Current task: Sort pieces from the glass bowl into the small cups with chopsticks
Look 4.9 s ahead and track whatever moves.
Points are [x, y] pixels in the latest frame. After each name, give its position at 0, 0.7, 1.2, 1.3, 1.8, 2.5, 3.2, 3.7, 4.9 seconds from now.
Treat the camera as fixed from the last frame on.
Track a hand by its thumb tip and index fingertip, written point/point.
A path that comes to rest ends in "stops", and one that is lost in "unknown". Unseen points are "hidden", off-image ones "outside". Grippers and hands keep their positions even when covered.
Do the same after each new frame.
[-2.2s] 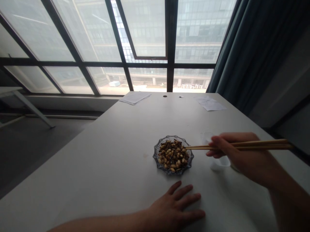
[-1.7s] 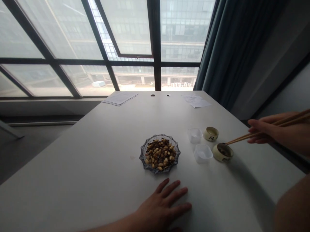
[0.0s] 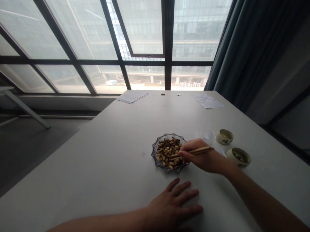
pair of wooden chopsticks: [192, 153] [208, 145] [303, 134] [302, 133] [269, 133] [196, 154] [193, 156] [192, 156] [194, 157]
small dark seed: hidden [175, 149] [236, 141] [238, 146] hidden hidden hidden hidden hidden
left hand: outside/[202, 210] outside/[202, 210] [185, 231]/[203, 209] [184, 230]/[202, 209] [184, 228]/[201, 208] outside/[202, 209] outside/[202, 210] outside/[201, 210] [189, 227]/[201, 210]
right hand: [177, 154]/[184, 164] [191, 141]/[193, 152] [273, 124]/[272, 133] [265, 129]/[266, 137] [245, 132]/[246, 136] [182, 153]/[188, 164] [178, 153]/[182, 163] [177, 152]/[182, 165] [179, 154]/[183, 166]

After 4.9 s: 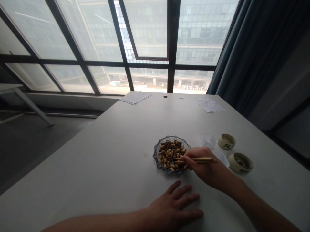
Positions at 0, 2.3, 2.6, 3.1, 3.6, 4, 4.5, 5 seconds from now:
pair of wooden chopsticks: [196, 160] [261, 141] [278, 137] [205, 156] [204, 156] [200, 156] [196, 156] [196, 157]
left hand: [189, 231]/[202, 214] outside/[202, 213] outside/[203, 213] outside/[203, 215] outside/[203, 215] stops
right hand: [181, 156]/[185, 168] [239, 134]/[244, 143] [246, 127]/[245, 135] [190, 151]/[192, 162] [189, 150]/[193, 164] [186, 151]/[190, 164] [182, 152]/[184, 162] [182, 153]/[187, 165]

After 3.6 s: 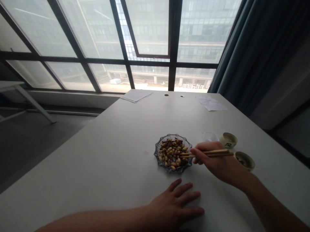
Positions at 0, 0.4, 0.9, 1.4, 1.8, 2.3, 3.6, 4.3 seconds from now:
pair of wooden chopsticks: [206, 154] [202, 154] [198, 154] [198, 155] [239, 148] [294, 144] [217, 150] [202, 152]
small dark seed: hidden hidden hidden hidden [188, 145] [246, 156] hidden hidden
left hand: outside/[203, 213] outside/[203, 212] outside/[203, 212] outside/[203, 212] outside/[203, 212] [186, 228]/[202, 210] outside/[203, 212] [189, 230]/[202, 212]
right hand: [191, 148]/[195, 162] [188, 149]/[191, 162] [184, 150]/[185, 160] [183, 151]/[188, 163] [211, 139]/[212, 149] [260, 137]/[263, 144] [198, 144]/[200, 155] [187, 149]/[189, 158]

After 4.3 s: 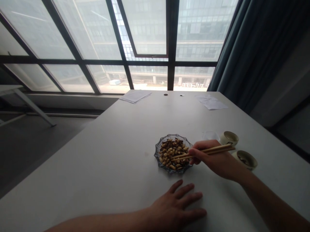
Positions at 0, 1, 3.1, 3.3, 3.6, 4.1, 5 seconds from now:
pair of wooden chopsticks: [203, 153] [197, 159] hidden hidden [271, 135] [224, 151] [215, 152]
left hand: outside/[205, 214] [191, 225]/[204, 213] outside/[206, 213] outside/[206, 212] outside/[205, 212] outside/[206, 213] outside/[205, 214]
right hand: [187, 150]/[190, 159] [181, 156]/[186, 167] unknown

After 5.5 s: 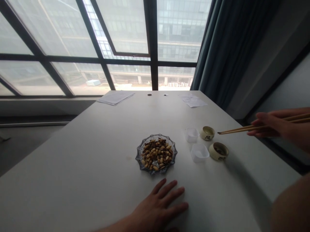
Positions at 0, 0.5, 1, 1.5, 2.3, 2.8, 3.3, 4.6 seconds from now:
pair of wooden chopsticks: [215, 137] [235, 127] [203, 143] [179, 156] [178, 159] [200, 145] [259, 133] [176, 163]
left hand: outside/[188, 207] outside/[188, 207] outside/[188, 207] outside/[187, 207] [176, 231]/[187, 207] [176, 226]/[187, 208] [176, 231]/[187, 207] [177, 215]/[186, 207]

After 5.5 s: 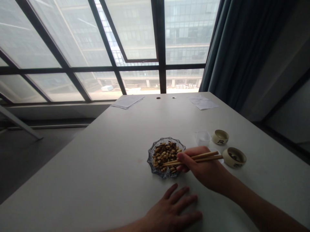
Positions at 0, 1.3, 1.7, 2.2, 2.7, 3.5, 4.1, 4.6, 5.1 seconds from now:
pair of wooden chopsticks: [193, 160] [190, 161] [255, 139] [252, 135] [267, 131] [187, 166] [187, 166] [232, 152] [286, 135]
left hand: [187, 221]/[200, 215] [188, 224]/[200, 216] [187, 226]/[200, 215] [187, 226]/[199, 215] outside/[200, 216] [188, 225]/[200, 216] [187, 224]/[200, 216] [187, 225]/[200, 215] outside/[200, 214]
right hand: [176, 153]/[178, 164] [174, 157]/[180, 170] [225, 132]/[225, 138] [230, 135]/[236, 138] [229, 122]/[227, 129] [173, 167]/[178, 177] [171, 164]/[177, 178] unknown

